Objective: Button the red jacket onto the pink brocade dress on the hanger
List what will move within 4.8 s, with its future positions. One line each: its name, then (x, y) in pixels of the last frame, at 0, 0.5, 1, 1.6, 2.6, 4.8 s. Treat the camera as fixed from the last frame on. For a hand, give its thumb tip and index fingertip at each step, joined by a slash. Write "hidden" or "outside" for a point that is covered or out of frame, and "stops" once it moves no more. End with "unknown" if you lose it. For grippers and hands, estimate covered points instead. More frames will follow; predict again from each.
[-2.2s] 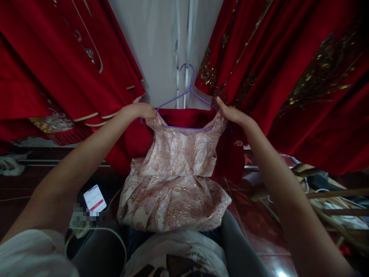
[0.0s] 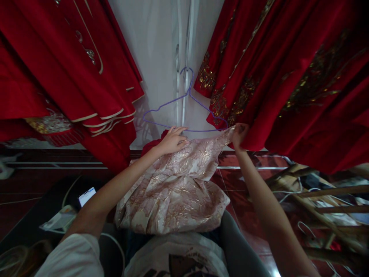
small red jacket with floral clasps: (152, 145) (152, 145) (152, 145) (152, 145) hidden (158, 126)
left hand: (187, 143)/(186, 144) (193, 142)/(191, 144) (148, 123)/(147, 125) (145, 120)/(146, 118) (154, 138)/(152, 140) (170, 110)/(170, 110)
right hand: (239, 125)/(237, 125) (219, 108)/(218, 108) (214, 109)/(216, 110) stops

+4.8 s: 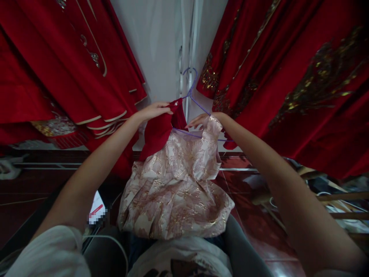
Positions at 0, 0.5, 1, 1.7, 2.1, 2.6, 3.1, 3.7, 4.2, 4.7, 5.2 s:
small red jacket with floral clasps: (161, 129) (160, 132) (172, 126) (187, 122) (187, 124) (187, 124) (189, 124) (187, 123) (186, 128) stops
left hand: (173, 112)/(173, 112) (172, 114)/(171, 116) (176, 113)/(173, 110) (179, 114)/(174, 114) (181, 116)/(175, 117) (181, 117)/(176, 119) (181, 118)/(176, 119) (184, 140)/(185, 140) (182, 144)/(179, 147) (185, 143)/(185, 136) (186, 144)/(184, 134)

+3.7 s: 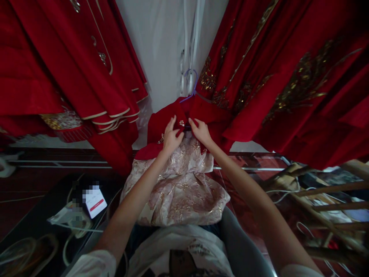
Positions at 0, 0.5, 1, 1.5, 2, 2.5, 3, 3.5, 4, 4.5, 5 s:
small red jacket with floral clasps: (187, 119) (187, 124) (188, 126) (188, 125) (185, 125) (187, 124) (186, 123) (186, 129) (188, 132) (184, 146) (183, 143)
left hand: (185, 135)/(186, 135) (183, 139)/(180, 141) (186, 138)/(186, 131) (187, 138)/(185, 130) (184, 138)/(185, 131) (189, 134)/(188, 132) (191, 134)/(191, 134) (172, 149)/(171, 143) (157, 157)/(156, 146) (190, 189)/(192, 169) (165, 144)/(162, 136)
right hand: (187, 119)/(189, 126) (193, 129)/(197, 129) (191, 136)/(193, 129) (194, 133)/(192, 129) (191, 131)/(192, 130) (192, 130)/(193, 128) (192, 130)/(191, 128) (203, 155)/(200, 135) (216, 141)/(215, 144) (189, 145)/(189, 142) (193, 143)/(196, 139)

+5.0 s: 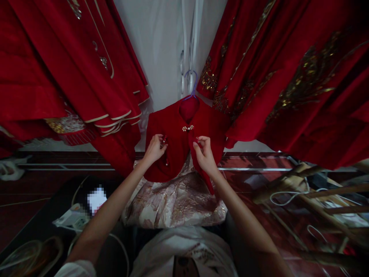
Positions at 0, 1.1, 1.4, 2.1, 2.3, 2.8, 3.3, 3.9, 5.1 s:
left hand: (166, 145)/(163, 138) (167, 136)/(165, 138) (168, 141)/(166, 139) (167, 146)/(165, 138) (162, 159)/(164, 156) (166, 169)/(169, 162) (166, 167)/(167, 161) (168, 167)/(168, 160) (165, 162)/(166, 158)
right hand: (194, 144)/(197, 140) (168, 140)/(167, 136) (168, 140)/(167, 137) (170, 144)/(169, 137) (181, 151)/(178, 148) (181, 164)/(181, 159) (172, 165)/(173, 160) (172, 164)/(169, 162) (171, 168)/(167, 161)

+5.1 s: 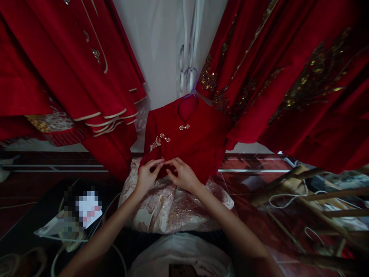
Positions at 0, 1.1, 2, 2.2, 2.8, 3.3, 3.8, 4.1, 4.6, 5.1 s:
small red jacket with floral clasps: (184, 142) (184, 141) (185, 142) (186, 142) (186, 143) (187, 142) (188, 142) (189, 143) (188, 144) (187, 115)
left hand: (162, 164)/(164, 160) (163, 161)/(167, 159) (168, 161)/(166, 159) (170, 158)/(168, 159) (168, 139)/(167, 137) (169, 137)/(167, 135) (188, 128)/(187, 125) (188, 127)/(187, 126) (187, 126)/(187, 126) (172, 120)/(168, 118)
right hand: (169, 171)/(165, 163) (170, 169)/(166, 161) (187, 154)/(184, 144) (185, 157)/(181, 147) (185, 159)/(180, 151) (187, 159)/(182, 151) (187, 160)/(183, 152) (188, 160)/(183, 153) (185, 121)/(185, 114) (202, 114)/(214, 112)

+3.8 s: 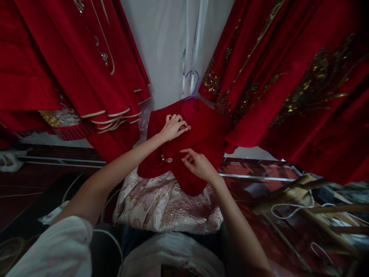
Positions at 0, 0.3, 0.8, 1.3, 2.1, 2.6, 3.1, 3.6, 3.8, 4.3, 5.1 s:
small red jacket with floral clasps: (184, 143) (185, 143) (183, 144) (184, 117) (185, 120) (149, 145) stops
pink brocade dress: (167, 200) (167, 200) (167, 200) (167, 200) (167, 200) (172, 180) (171, 178) (172, 180) (175, 180) (174, 180) (171, 181)
left hand: (187, 130)/(187, 127) (187, 128)/(187, 127) (186, 127)/(187, 127) (172, 121)/(169, 119) (163, 119)/(161, 114) (158, 113)/(157, 114) (148, 120)/(146, 123) (186, 137)/(184, 139) (187, 142)/(187, 144) (183, 144)/(184, 146) (184, 135)/(184, 137)
right hand: (184, 161)/(180, 153) (184, 161)/(180, 154) (183, 123)/(183, 115) (202, 117)/(214, 115) (207, 113)/(223, 119) (218, 119)/(222, 127) (233, 127)/(236, 130) (214, 124)/(213, 125) (232, 125)/(232, 126) (244, 129)/(239, 131) (220, 112)/(222, 116)

